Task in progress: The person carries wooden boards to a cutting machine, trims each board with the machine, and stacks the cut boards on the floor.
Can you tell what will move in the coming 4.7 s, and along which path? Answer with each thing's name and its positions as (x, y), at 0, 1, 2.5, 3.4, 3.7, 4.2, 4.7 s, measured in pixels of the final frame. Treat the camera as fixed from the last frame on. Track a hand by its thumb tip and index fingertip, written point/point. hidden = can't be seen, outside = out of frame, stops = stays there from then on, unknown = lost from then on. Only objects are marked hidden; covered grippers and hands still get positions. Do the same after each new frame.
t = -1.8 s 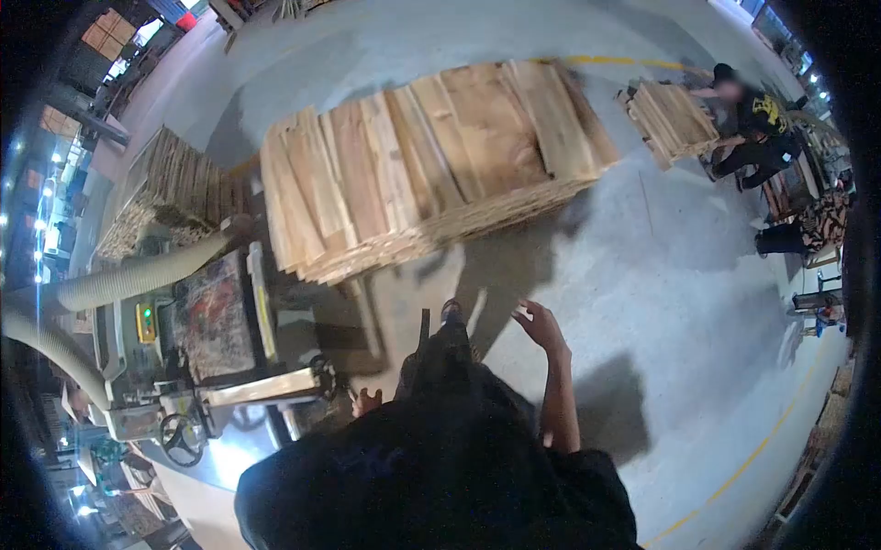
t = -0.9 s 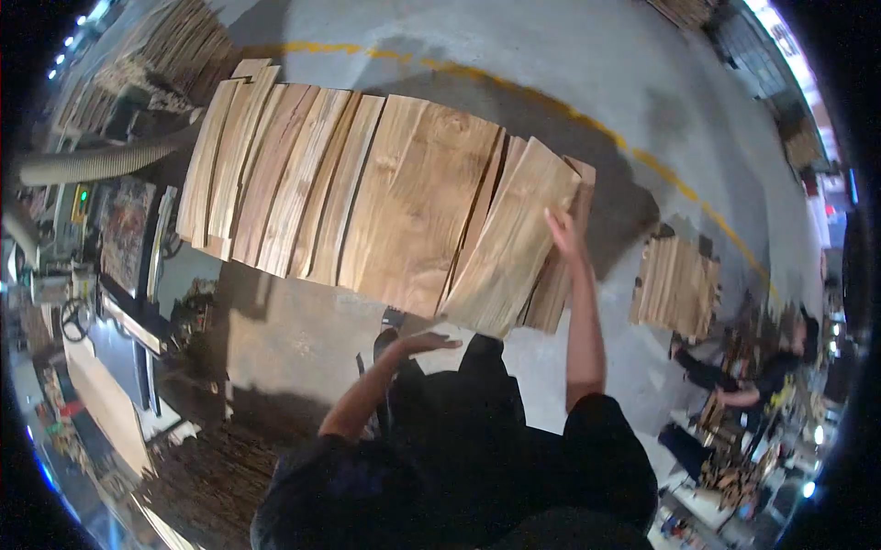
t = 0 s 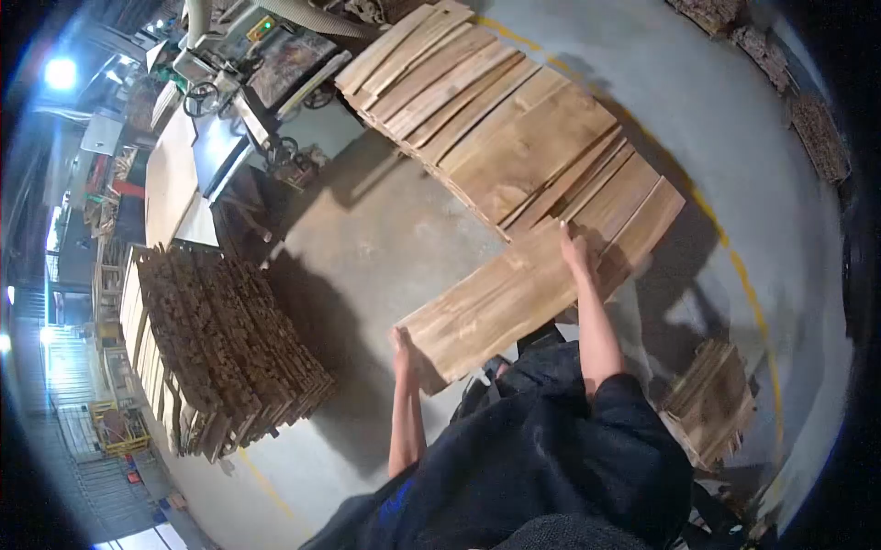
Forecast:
wide pale wooden board: (489, 305) (528, 171) (486, 253) (300, 208) (234, 195) (176, 207) (168, 205)
stack of wide wooden boards: (534, 154) (534, 154) (492, 238) (318, 203) (253, 198) (202, 203) (191, 191)
left hand: (397, 328)/(403, 332) (452, 201)/(471, 205) (368, 258)/(387, 253) (243, 257)/(261, 252) (206, 269)/(221, 261) (174, 268)/(185, 258) (175, 225)/(190, 227)
right hand: (557, 221)/(570, 230) (569, 108)/(597, 111) (617, 223)/(618, 226) (339, 124)/(363, 106) (231, 125)/(242, 113) (159, 173)/(168, 175) (182, 152)/(186, 144)

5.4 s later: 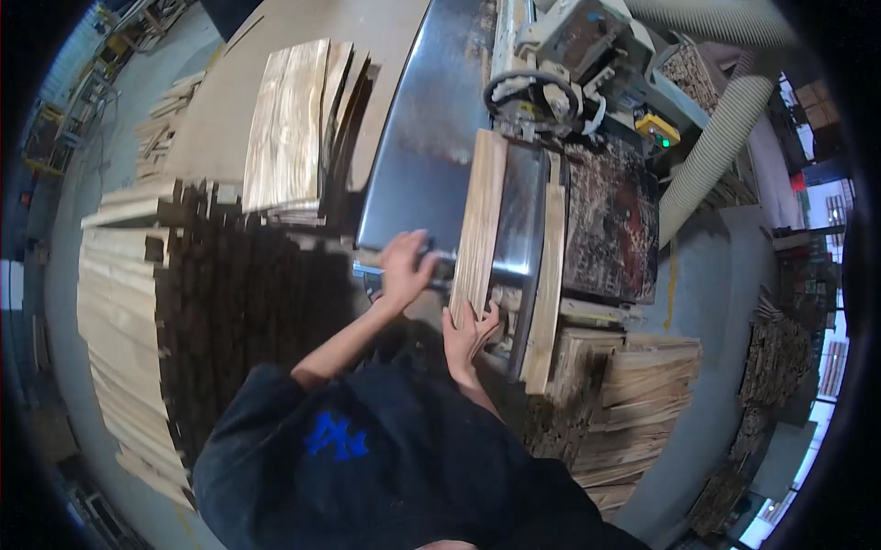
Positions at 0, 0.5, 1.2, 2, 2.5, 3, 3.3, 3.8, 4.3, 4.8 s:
wide pale wooden board: (286, 126) (286, 126) (286, 126) (322, 168) (458, 225) (510, 242) (513, 188) (490, 140) (488, 125) (481, 95)
narrow wooden strip: (479, 224) (524, 227) (521, 176) hidden hidden hidden hidden hidden hidden hidden
tan wooden board with white edge: hidden hidden hidden hidden (300, 126) (300, 126) (300, 126) (300, 126) (315, 126) (402, 194)
left hand: (429, 257)/(415, 236) (515, 234)/(503, 211) (513, 158)/(508, 151) (339, 208)/(285, 210) (456, 264)/(430, 241) (499, 276)/(476, 244) (507, 219)/(484, 192) (492, 150)/(479, 138) (289, 133)/(283, 130) (410, 253)/(389, 241)
right hand: (450, 310)/(466, 296) (478, 312)/(509, 291) (482, 227)/(516, 209) (464, 255)/(485, 223) (495, 311)/(500, 307) (501, 322)/(489, 318) (512, 274)/(490, 284) (527, 218)/(512, 227) (534, 176)/(521, 182) (450, 275)/(454, 261)

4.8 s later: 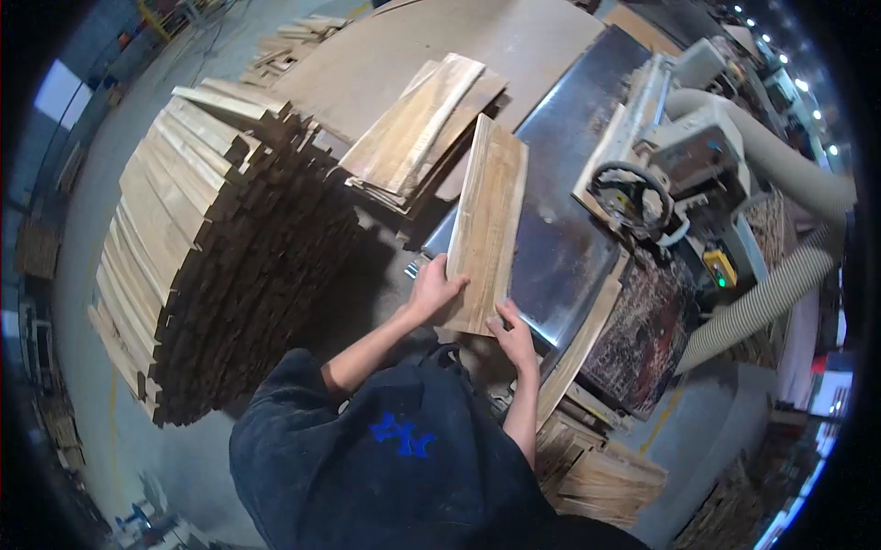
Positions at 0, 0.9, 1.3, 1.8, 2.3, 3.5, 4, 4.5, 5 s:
tan wooden board with white edge: (486, 224) (554, 292) (556, 291) (563, 281) stops
left hand: (469, 279)/(455, 259) (556, 347)/(563, 313) (566, 333)/(572, 296) (568, 328)/(574, 291) (570, 324)/(577, 288) (571, 319)/(575, 287) stops
right hand: (495, 315)/(502, 305) (512, 374)/(494, 368) (521, 358)/(502, 358) (524, 355)/(504, 355) (524, 353)/(505, 352) stops

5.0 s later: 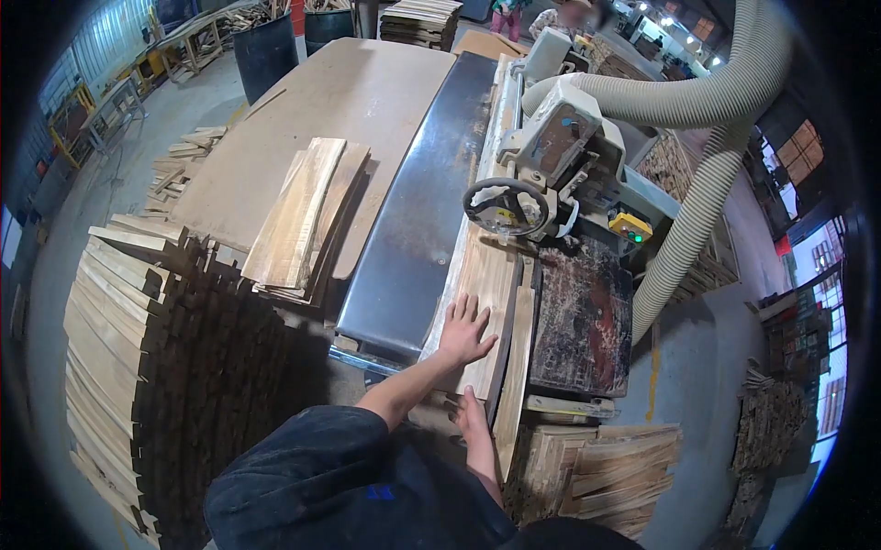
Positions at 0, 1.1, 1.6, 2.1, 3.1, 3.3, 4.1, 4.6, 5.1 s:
tan wooden board with white edge: (475, 305) (477, 309) (479, 312) (479, 310) (477, 302) (478, 301) (478, 296) (480, 259) (476, 263)
left hand: (495, 337)/(488, 307) (465, 352)/(476, 334) (465, 350)/(472, 332) (465, 348)/(471, 331) (462, 344)/(468, 331) (461, 346)/(469, 332) (467, 326)/(471, 313) (476, 271)/(479, 265) (450, 189)/(445, 173)
right hand: (469, 386)/(453, 391) (456, 370)/(462, 358) (455, 369)/(463, 358) (457, 368)/(463, 357) (456, 368)/(458, 363) (455, 370)/(458, 364) (458, 352)/(463, 342) (470, 300)/(473, 295) (477, 288)/(477, 286)

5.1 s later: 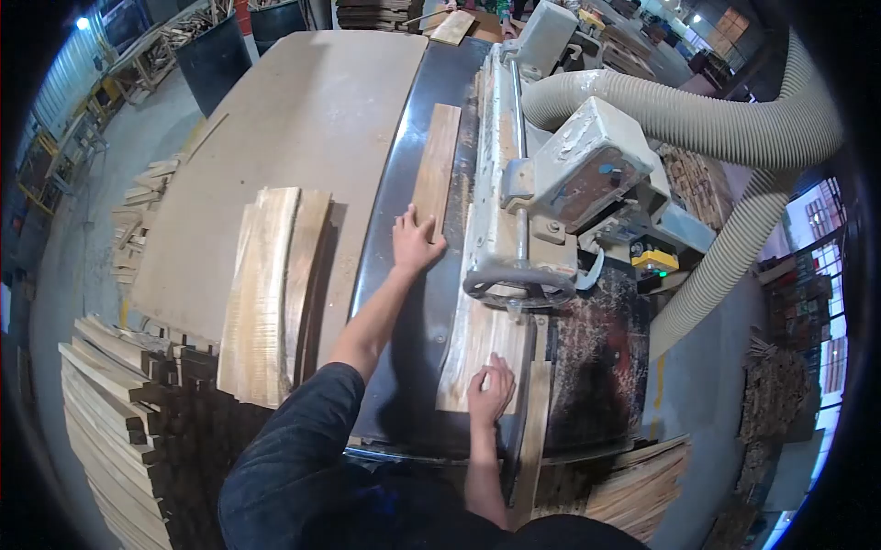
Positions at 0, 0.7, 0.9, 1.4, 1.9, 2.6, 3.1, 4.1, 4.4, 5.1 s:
wide pale wooden board: (453, 26) (453, 26) (453, 26) (453, 26) (453, 26) (398, 211) (424, 410) (517, 430) (511, 380) (492, 318)
tan wooden board with white edge: (482, 344) (425, 192) stops
narrow reddish wooden plank: (435, 172) (406, 382) (433, 418) (503, 418) (503, 374) (506, 333) hidden hidden hidden hidden
left hand: (441, 240)/(432, 219) (365, 452)/(380, 428) (411, 463)/(403, 441) (497, 437)/(496, 406) (496, 360)/(498, 337) (417, 279)/(390, 241) (418, 468)/(396, 420) (461, 459)/(465, 409) (470, 423)/(472, 368) (318, 304)/(288, 279)
right hand: (485, 370)/(486, 368) (434, 399)/(433, 393) (416, 488)/(411, 479) (474, 483)/(452, 485) (485, 416)/(474, 422) (500, 345)/(488, 350) (446, 442)/(452, 430) (458, 468)/(488, 445) (457, 433)/(497, 407) (476, 355)/(505, 327)

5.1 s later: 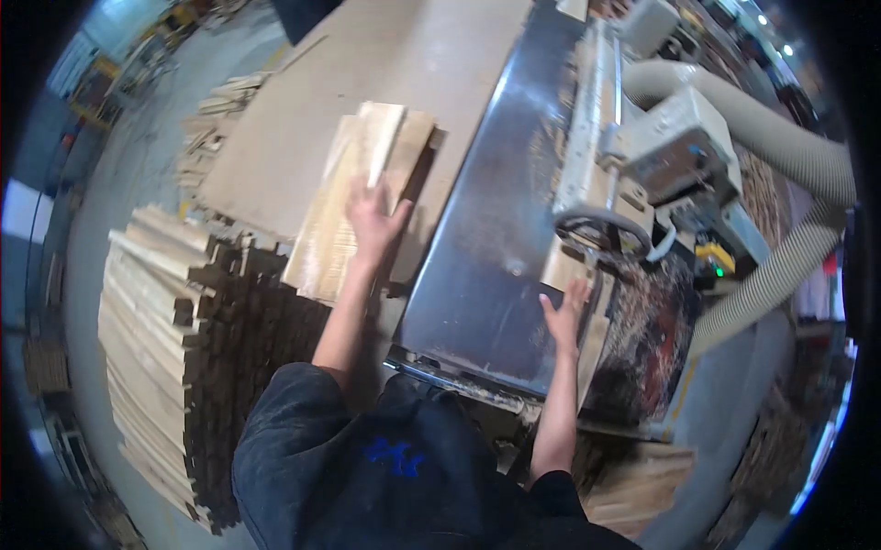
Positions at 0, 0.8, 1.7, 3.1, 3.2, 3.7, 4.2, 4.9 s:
tan wooden board with white edge: hidden (543, 125) (543, 125) (528, 383) (541, 397) (575, 348) (569, 289) (572, 255)
slim curved wooden board: (351, 199) (507, 342) (561, 307) hidden hidden hidden hidden hidden
left hand: (413, 211)/(388, 182) (479, 389)/(476, 362) (575, 300)/(574, 277) (460, 427)/(477, 409) (465, 435)/(482, 417) (510, 391)/(530, 360) (492, 261)/(494, 233) (326, 240)/(312, 234)
right hand: (544, 297)/(575, 277) (482, 431)/(498, 407) (553, 350)/(534, 357) (500, 414)/(507, 403) (497, 431)/(508, 419) (504, 396)/(539, 383) (528, 335)/(564, 321) (528, 328)/(553, 308)

